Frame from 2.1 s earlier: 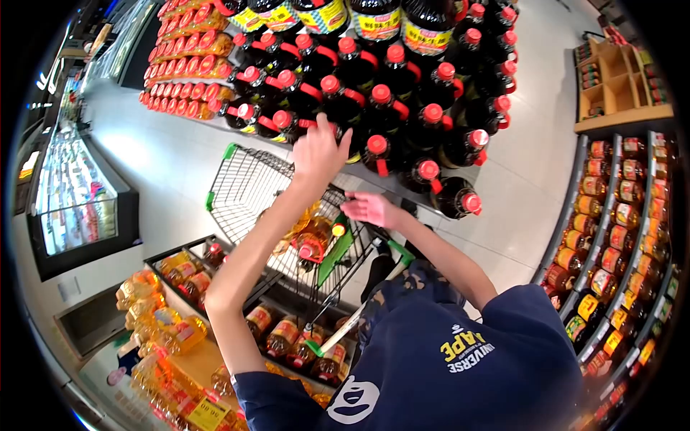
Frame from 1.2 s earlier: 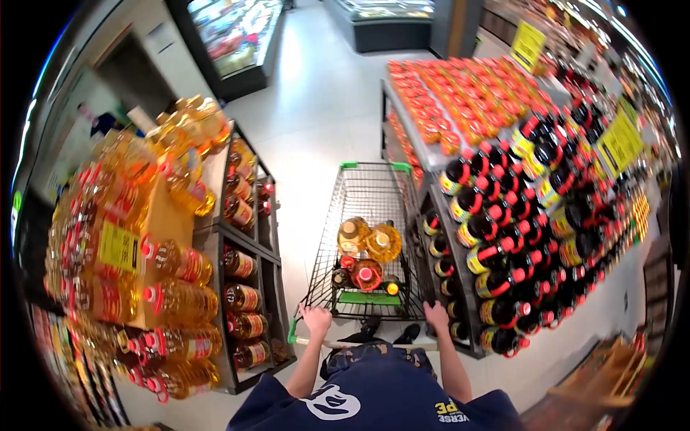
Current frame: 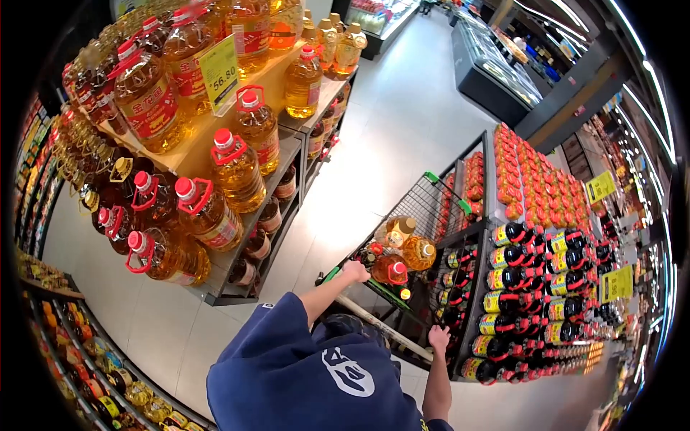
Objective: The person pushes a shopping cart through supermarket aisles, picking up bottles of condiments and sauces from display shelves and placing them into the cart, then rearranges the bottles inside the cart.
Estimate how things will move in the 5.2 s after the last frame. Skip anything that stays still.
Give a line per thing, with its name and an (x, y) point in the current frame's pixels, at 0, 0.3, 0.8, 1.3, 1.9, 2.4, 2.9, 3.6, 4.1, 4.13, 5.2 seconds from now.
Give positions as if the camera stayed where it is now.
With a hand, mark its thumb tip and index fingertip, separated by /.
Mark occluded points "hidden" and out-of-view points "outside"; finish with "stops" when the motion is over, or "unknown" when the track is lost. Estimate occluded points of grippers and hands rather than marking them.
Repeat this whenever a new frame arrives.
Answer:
wire shopping cart with green trim: (408, 248) (401, 254) (384, 285) (358, 311) (334, 340) (324, 358) (322, 374) (316, 386) (317, 395) (316, 396) (334, 417)
left hand: (366, 275)/(357, 275) (354, 283)/(346, 281) (327, 306)/(320, 302) (289, 327)/(280, 323) (258, 340)/(250, 333) (249, 337)/(237, 332) (244, 342)/(243, 332) (245, 344)/(245, 334) (252, 347)/(252, 339) (252, 347)/(252, 339) (279, 364)/(278, 353)
right hand: (430, 328)/(434, 326) (420, 340)/(423, 338) (383, 369)/(395, 366) (350, 396)/(360, 392) (302, 417)/(313, 418) (273, 424)/(283, 424) (255, 426)/(266, 428) (240, 424)/(250, 429) (234, 423)/(244, 428) (234, 423)/(244, 428) (253, 429)/outside

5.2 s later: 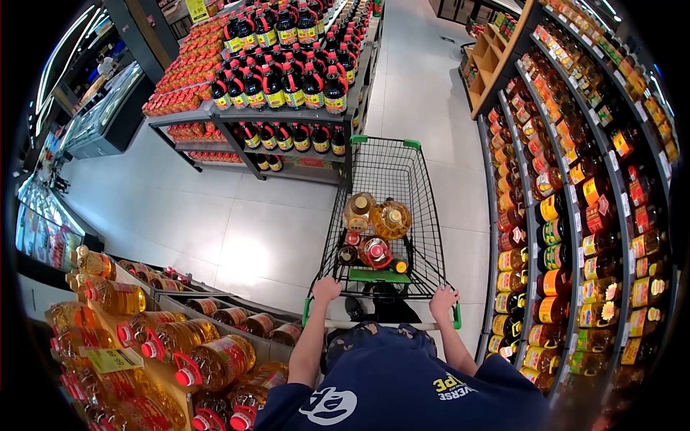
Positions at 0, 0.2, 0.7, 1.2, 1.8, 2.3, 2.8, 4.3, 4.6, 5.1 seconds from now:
wire shopping cart with green trim: (385, 219) (385, 212) (396, 189) (411, 170) (414, 148) (408, 129) (403, 116) (411, 81) (417, 72) (424, 63)
left hand: (340, 282)/(332, 285) (344, 277)/(336, 280) (355, 257)/(350, 261) (368, 231)/(363, 238) (372, 201)/(367, 210) (370, 172)/(363, 177) (370, 152)/(365, 156) (393, 106)/(388, 112) (400, 95)/(396, 101) (407, 87)/(402, 92)
right hand: (438, 295)/(440, 289) (440, 292)/(443, 285) (449, 268)/(454, 263) (462, 239)/(464, 238) (462, 215)/(464, 215) (456, 198)/(460, 195) (453, 177)/(454, 176) (462, 122)/(465, 124) (465, 108)/(466, 109) (466, 96)/(467, 97)

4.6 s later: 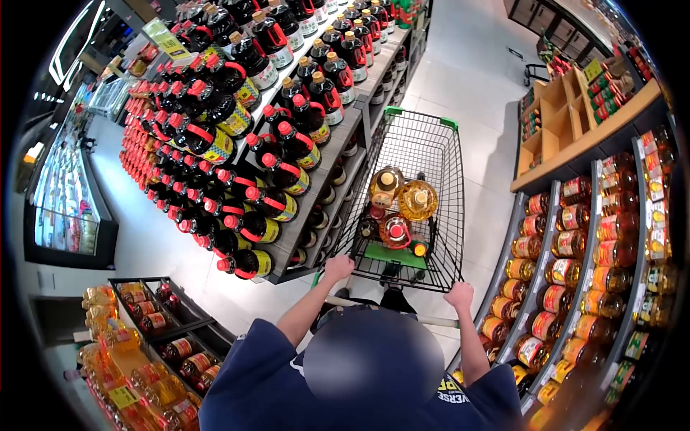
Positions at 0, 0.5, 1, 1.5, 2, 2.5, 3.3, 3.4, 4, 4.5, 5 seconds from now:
wire shopping cart with green trim: (409, 199) (431, 177) (441, 161) (440, 131) (436, 98) (445, 82) (461, 63) (463, 60) (461, 50) (457, 40) (458, 28)
green sauce bottle with yellow-topped cap: (418, 247) (418, 247) (418, 247) (418, 247) (418, 247) (418, 247) (418, 247) (418, 247) (471, 76) (465, 75) (467, 60)
left hand: (351, 261)/(346, 264) (374, 236)/(368, 238) (385, 210)/(378, 213) (389, 173)/(381, 179) (397, 133)/(388, 139) (409, 107)/(399, 115) (427, 79)/(418, 85) (428, 76)/(420, 82) (434, 60)/(427, 66) (435, 49)/(432, 51) (439, 35)/(436, 37)
right hand: (451, 293)/(455, 292) (472, 262)/(476, 259) (481, 236)/(484, 234) (479, 213)/(484, 210) (480, 174)/(484, 175) (487, 148)/(489, 150) (498, 115)/(499, 115) (499, 112)/(499, 110) (474, 82)/(476, 85) (466, 78)/(470, 80) (469, 63)/(471, 62)

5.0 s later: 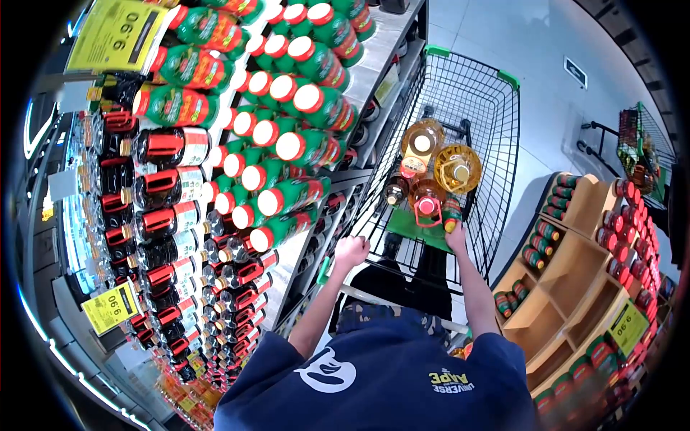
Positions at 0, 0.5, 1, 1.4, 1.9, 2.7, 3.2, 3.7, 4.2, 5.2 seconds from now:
wire shopping cart with green trim: (447, 164) (469, 109) (471, 82) (463, 75) (450, 86) (444, 84) (444, 76) (448, 76) (450, 74) (484, 72)
green sauce bottle with yellow-topped cap: (452, 213) (472, 165) (476, 143) (484, 146) (455, 122) (344, 58) (344, 60) (338, 63) (343, 67) (343, 67)
left hand: (369, 242)/(361, 246) (400, 178)/(394, 184) (405, 152)/(399, 160) (401, 136)/(393, 142) (399, 138)/(393, 142) (399, 136)/(394, 141) (399, 134)/(394, 139) (399, 134)/(394, 139) (399, 134)/(393, 138) (418, 125)/(410, 130)
right hand: (447, 232)/(458, 217) (468, 176)/(483, 165) (477, 151)/(488, 142) (485, 146)/(496, 146) (465, 109)/(476, 107) (327, 37)/(350, 43) (318, 35)/(347, 35) (317, 34)/(342, 53) (347, 27)/(360, 67) (518, 163)/(519, 168)

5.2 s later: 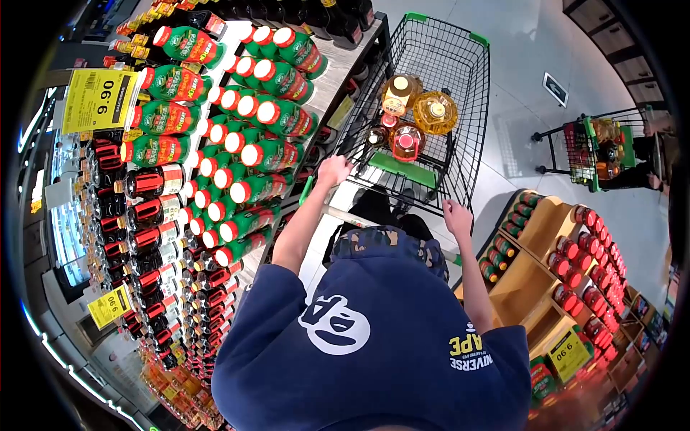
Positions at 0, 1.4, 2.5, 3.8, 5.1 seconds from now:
wire shopping cart with green trim: (420, 113) (446, 26) outside outside outside
left hand: (351, 165)/(346, 167) (416, 71)/(409, 79) (460, 16)/(455, 25) outside/(412, 1) outside
right hand: (444, 201)/(448, 205) (513, 85)/(515, 94) (523, 15)/(524, 19) outside outside

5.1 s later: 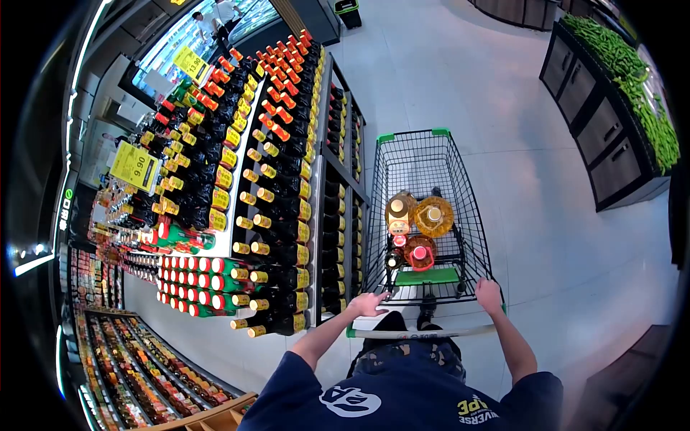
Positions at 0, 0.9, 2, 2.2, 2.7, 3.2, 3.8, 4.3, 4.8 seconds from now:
wire shopping cart with green trim: (420, 215) (413, 161) (388, 126) (390, 123) (404, 116) (413, 111) (408, 113) (394, 123) (393, 127)
left hand: (388, 310)/(389, 293) (378, 239)/(379, 239) (364, 179)/(363, 177) (367, 178)/(366, 177) (375, 176)/(375, 176) (378, 174)/(380, 170) (375, 176)/(377, 174) (375, 179)/(373, 177) (293, 119)/(284, 113)
right hand: (480, 281)/(481, 285) (473, 209)/(476, 213) (452, 153)/(457, 158) (453, 151)/(457, 157) (460, 150)/(464, 155) (462, 146)/(465, 153) (460, 148)/(464, 153) (456, 150)/(459, 157) (418, 159)/(422, 163)

